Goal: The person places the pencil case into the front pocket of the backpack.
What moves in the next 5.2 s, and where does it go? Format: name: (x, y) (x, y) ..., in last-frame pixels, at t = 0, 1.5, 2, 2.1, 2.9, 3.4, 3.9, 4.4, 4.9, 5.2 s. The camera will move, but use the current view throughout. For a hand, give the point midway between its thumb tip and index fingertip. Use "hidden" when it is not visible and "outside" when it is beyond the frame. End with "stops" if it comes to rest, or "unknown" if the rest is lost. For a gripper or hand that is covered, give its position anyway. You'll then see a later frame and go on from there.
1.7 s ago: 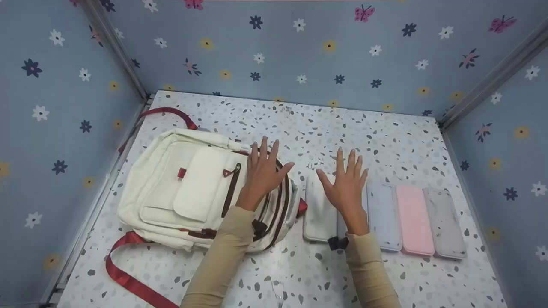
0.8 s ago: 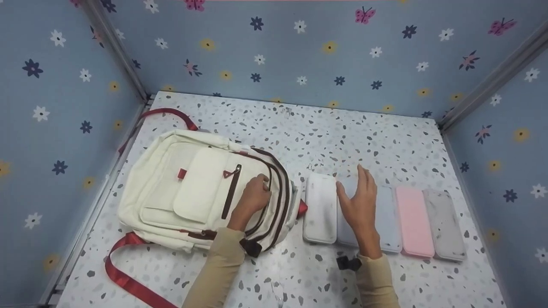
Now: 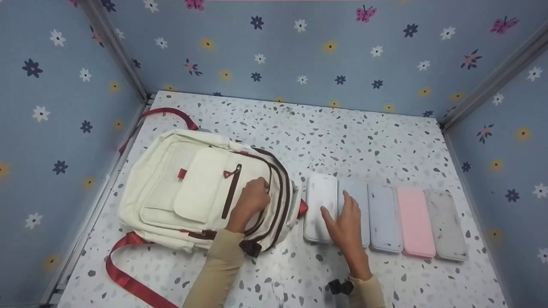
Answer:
white pencil case: (321, 208) (321, 207) (320, 206) (320, 206) (325, 202) (325, 191) (299, 187) (272, 197) (264, 194) (259, 189)
left hand: (260, 186) (222, 156) (217, 153) (216, 152) (215, 152) (216, 151) (217, 152) stops
right hand: (327, 195) (312, 220) (308, 222) (308, 222) (327, 215) (331, 206) (309, 201) (285, 207) (280, 200) (276, 195)

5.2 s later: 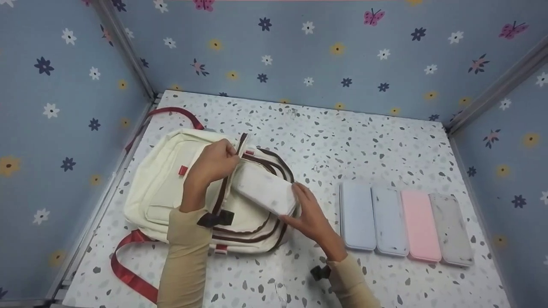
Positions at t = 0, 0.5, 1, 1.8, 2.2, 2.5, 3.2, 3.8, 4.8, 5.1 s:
white pencil case: (265, 190) (256, 185) (251, 182) (246, 180) (243, 180) (241, 180) (240, 180) (237, 182) stops
right hand: (281, 196) (270, 187) (261, 182) (248, 178) (243, 177) (238, 176) (240, 177) (240, 177) (268, 174) (279, 174)

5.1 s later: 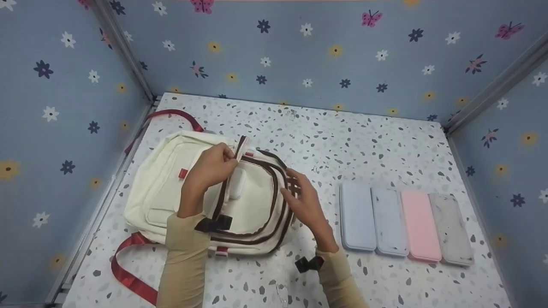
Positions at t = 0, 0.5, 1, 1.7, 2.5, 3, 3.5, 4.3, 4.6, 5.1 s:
light blue pencil case: (358, 216) (358, 216) (358, 216) (356, 214) (355, 213) (357, 210) (354, 203) (319, 196) (295, 205) (265, 223)
right hand: (279, 175) (309, 184) (339, 203) (356, 227) (348, 229) (356, 226) (357, 220) (332, 215) (312, 219) (287, 229)

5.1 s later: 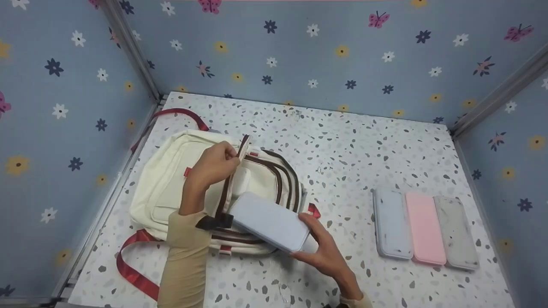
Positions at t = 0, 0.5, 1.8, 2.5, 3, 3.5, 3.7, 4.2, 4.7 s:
light blue pencil case: (270, 222) (259, 222) (240, 212) (236, 210) stops
right hand: (291, 229) (274, 225) (241, 208) (237, 205) (241, 203) (240, 202) (242, 200) (266, 192) (296, 186)

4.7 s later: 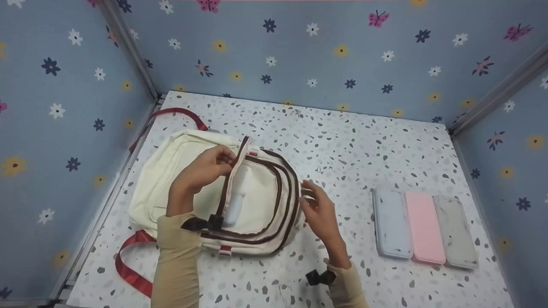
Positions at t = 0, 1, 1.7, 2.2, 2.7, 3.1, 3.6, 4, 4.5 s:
smudged light blue pencil case: (392, 223) (392, 223) (392, 223) (392, 223) (390, 222) (389, 222) (391, 214) (389, 208) (378, 199)
right hand: (296, 186) (352, 191) (383, 209) (390, 225) (384, 230) (382, 235) (387, 227) (387, 223) (376, 216)

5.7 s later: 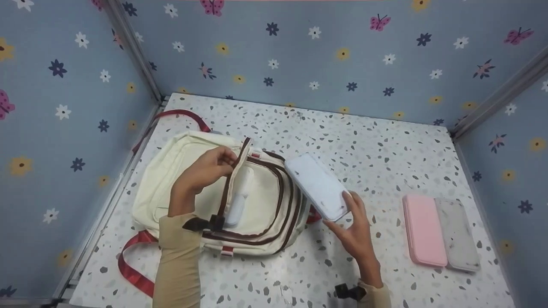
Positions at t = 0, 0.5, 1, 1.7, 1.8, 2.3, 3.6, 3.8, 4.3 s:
smudged light blue pencil case: (319, 187) (296, 188) (274, 192) (269, 187) (269, 186) (263, 184) (254, 182) stops
left hand: (228, 161) (229, 162) (230, 162) (233, 163) (234, 163) (236, 163) (238, 165) stops
right hand: (328, 203) (308, 203) (288, 203) (286, 191) (284, 190) (271, 183) (258, 177) stops

